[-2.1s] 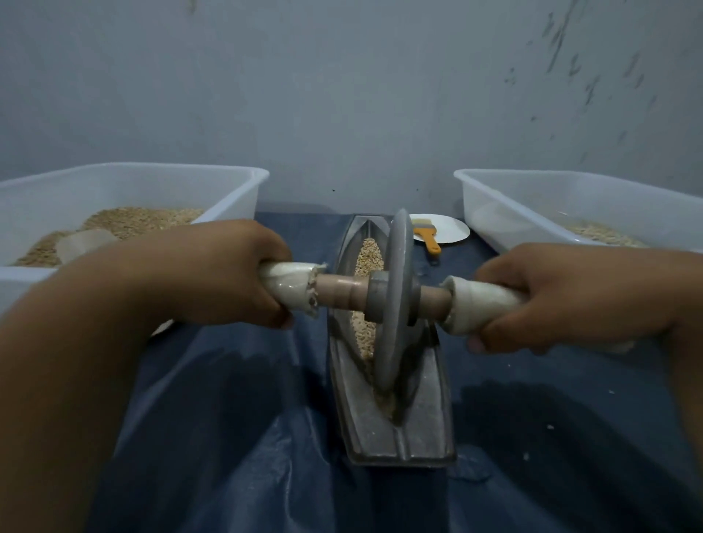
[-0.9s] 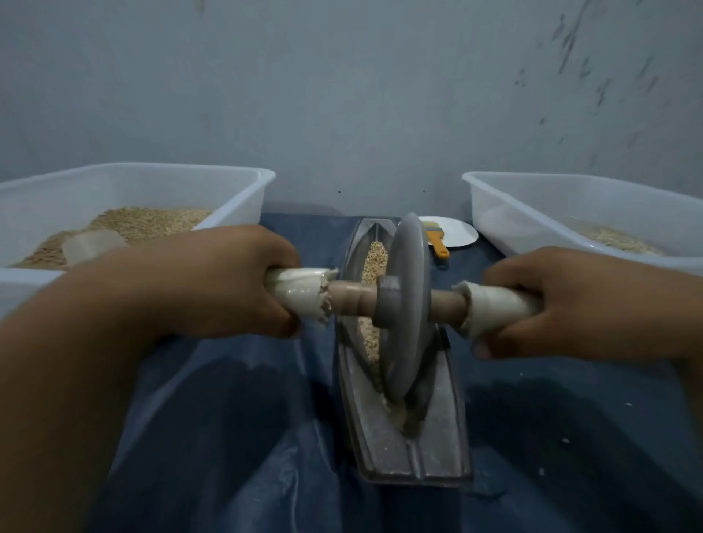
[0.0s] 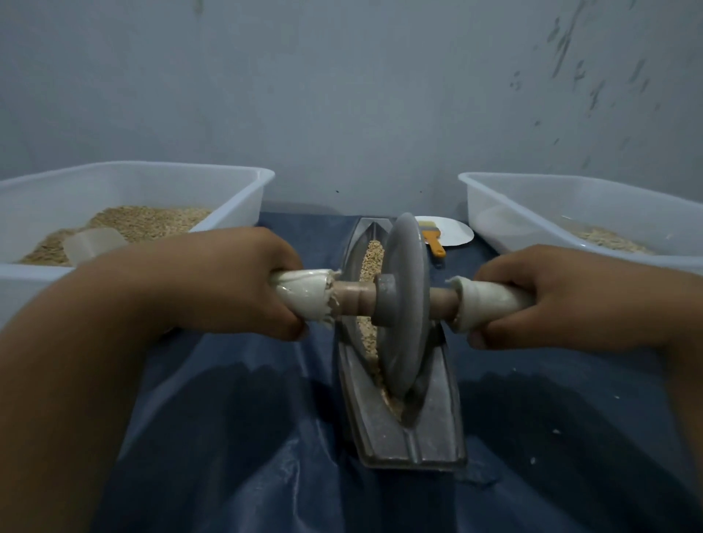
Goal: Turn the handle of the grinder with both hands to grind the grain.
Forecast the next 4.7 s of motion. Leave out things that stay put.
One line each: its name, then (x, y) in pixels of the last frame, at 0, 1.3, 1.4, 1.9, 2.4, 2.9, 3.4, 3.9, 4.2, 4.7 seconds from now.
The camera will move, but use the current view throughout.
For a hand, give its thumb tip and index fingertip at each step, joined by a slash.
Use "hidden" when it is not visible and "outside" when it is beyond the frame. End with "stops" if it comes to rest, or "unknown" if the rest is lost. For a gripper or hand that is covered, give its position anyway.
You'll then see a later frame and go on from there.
metal grinding wheel with two white handles: (403, 301) (407, 303) (412, 305) (411, 304) (405, 299) (408, 298) (399, 289) (399, 285) (409, 303) (406, 301)
left hand: (308, 334)/(298, 303) (313, 326)/(297, 293) (310, 331)/(303, 292) (306, 333)/(300, 292) (304, 325)/(298, 288) (309, 318)/(299, 283) (311, 306)/(297, 279) (315, 300)/(301, 277) (306, 325)/(302, 289) (307, 329)/(301, 293)
right hand: (471, 344)/(463, 313) (480, 355)/(467, 317) (488, 361)/(469, 321) (478, 357)/(468, 323) (473, 349)/(458, 308) (470, 350)/(456, 308) (456, 331)/(451, 298) (444, 321)/(452, 294) (469, 356)/(458, 319) (462, 348)/(458, 310)

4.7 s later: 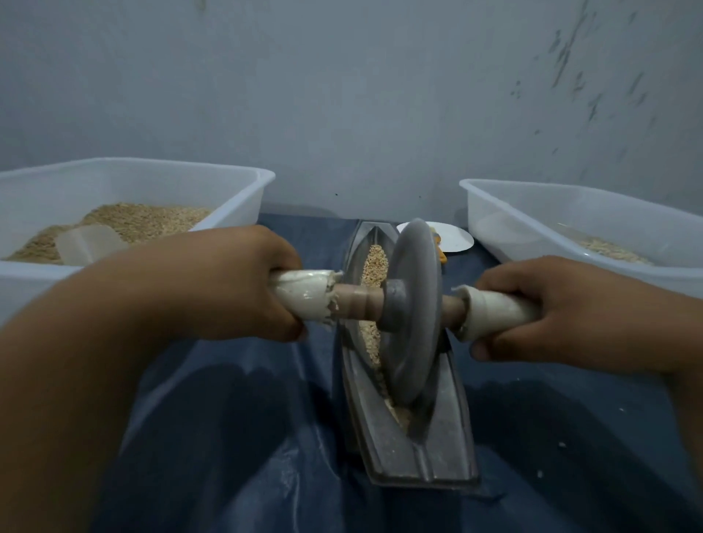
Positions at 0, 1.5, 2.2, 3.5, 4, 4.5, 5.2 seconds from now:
metal grinding wheel with two white handles: (412, 308) (416, 317) (406, 304) (405, 290) (398, 286) (403, 291) (392, 274)
left hand: (310, 335)/(303, 298) (292, 328)/(290, 291) (288, 295)/(276, 289) (297, 306)/(296, 287) (296, 310)/(296, 291) (292, 318)/(293, 297) (294, 298)/(293, 282)
right hand: (469, 358)/(464, 318) (501, 381)/(487, 333) (477, 345)/(478, 324) (455, 328)/(457, 309) (451, 320)/(464, 301) (452, 339)/(470, 331) (459, 296)/(472, 289)

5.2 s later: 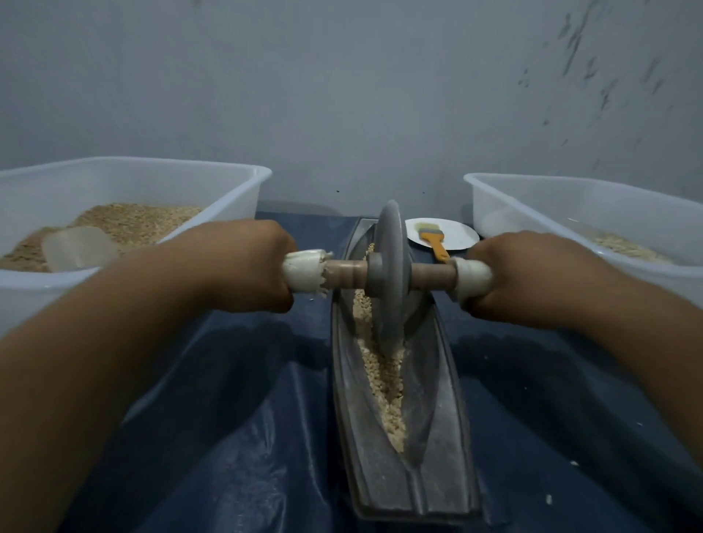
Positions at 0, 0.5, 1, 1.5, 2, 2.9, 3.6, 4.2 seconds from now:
metal grinding wheel with two white handles: (390, 276) (389, 273) (389, 274) (394, 285) (394, 286) (409, 316) (393, 281) (392, 282)
left hand: (286, 302)/(285, 285) (290, 298)/(286, 285) (289, 299)/(283, 285) (289, 308)/(287, 291) (290, 312)/(287, 292) (275, 350)/(281, 313) (288, 298)/(284, 282) (288, 304)/(287, 287)
right hand: (463, 299)/(477, 291) (451, 286)/(472, 278) (452, 292)/(478, 283) (456, 318)/(472, 299) (456, 321)/(477, 301) (508, 385)/(480, 351) (458, 311)/(475, 297) (460, 310)/(477, 298)

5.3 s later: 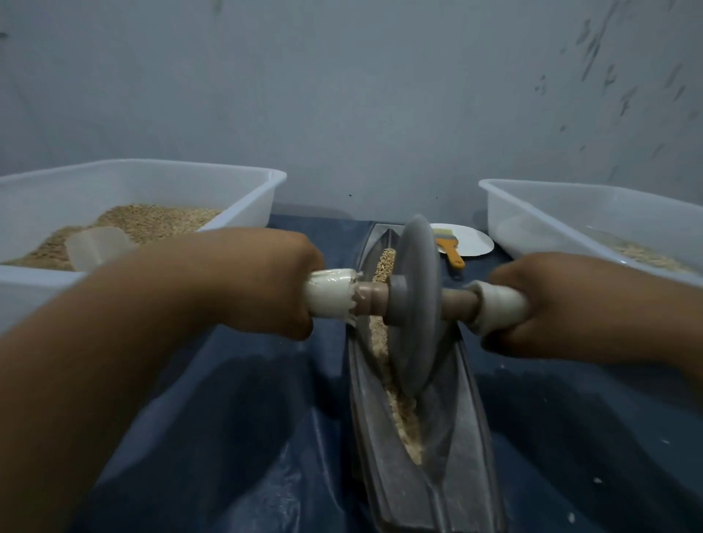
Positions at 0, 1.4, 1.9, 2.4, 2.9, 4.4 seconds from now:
metal grinding wheel with two white handles: (415, 302) (410, 284) (412, 288) (414, 286) (409, 284) (408, 280)
left hand: (308, 329)/(308, 306) (322, 291)/(325, 279) (325, 296)/(324, 284) (324, 297)/(323, 284) (324, 296)/(323, 284) (320, 284)/(322, 269)
right hand: (482, 346)/(487, 319) (464, 304)/(480, 296) (468, 318)/(481, 304) (467, 314)/(486, 305) (467, 305)/(487, 299) (463, 294)/(474, 285)

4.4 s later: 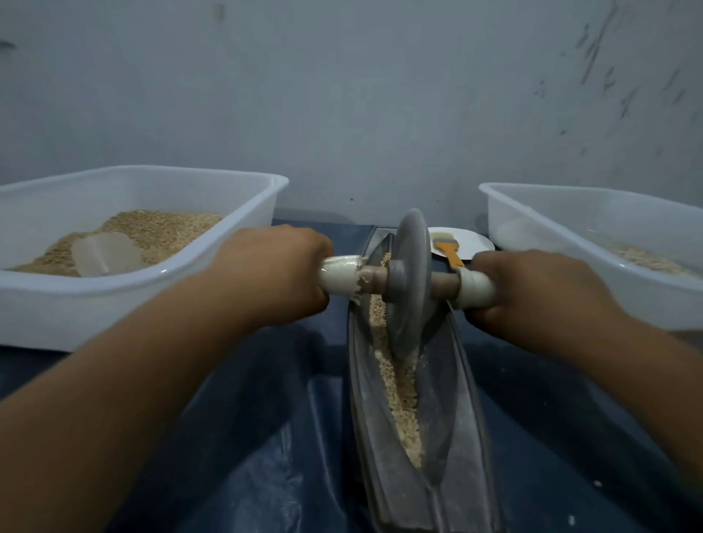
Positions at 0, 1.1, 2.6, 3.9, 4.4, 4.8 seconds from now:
metal grinding wheel with two white handles: (409, 284) (420, 313) (409, 293) (431, 336) (426, 327) (406, 281)
left hand: (322, 287)/(324, 273) (312, 339)/(325, 310) (306, 310)/(312, 292) (295, 371)/(324, 326) (297, 369)/(315, 325) (320, 295)/(321, 283)
right hand: (464, 297)/(474, 288) (487, 369)/(472, 330) (475, 319)/(491, 305) (524, 412)/(486, 357) (523, 390)/(485, 343) (462, 295)/(485, 286)

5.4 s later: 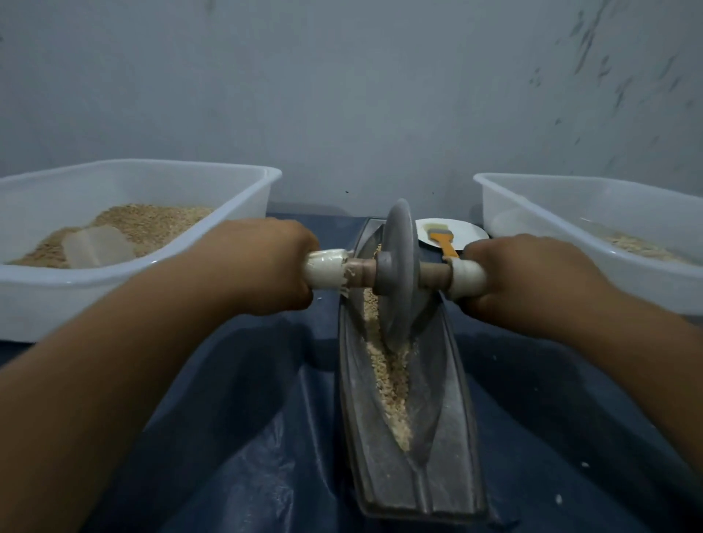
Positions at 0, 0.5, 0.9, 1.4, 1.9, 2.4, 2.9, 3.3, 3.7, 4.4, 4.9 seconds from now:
metal grinding wheel with two white handles: (398, 274) (397, 273) (414, 307) (422, 319) (427, 320) (411, 303) (401, 282) (403, 278) (425, 323) (411, 302) (413, 306)
left hand: (306, 290)/(307, 279) (312, 284)/(313, 273) (299, 329)/(302, 303) (291, 351)/(304, 314) (282, 356)/(296, 322) (287, 337)/(295, 311) (299, 305)/(297, 290) (311, 293)/(311, 276) (300, 354)/(322, 307) (307, 323)/(306, 297) (332, 333)/(313, 307)
right hand: (456, 291)/(477, 285) (453, 289)/(473, 279) (477, 368)/(471, 332) (498, 392)/(472, 343) (513, 393)/(477, 341) (483, 353)/(469, 316) (460, 305)/(476, 292) (451, 300)/(473, 286) (503, 400)/(478, 351) (483, 353)/(467, 313) (515, 355)/(477, 315)

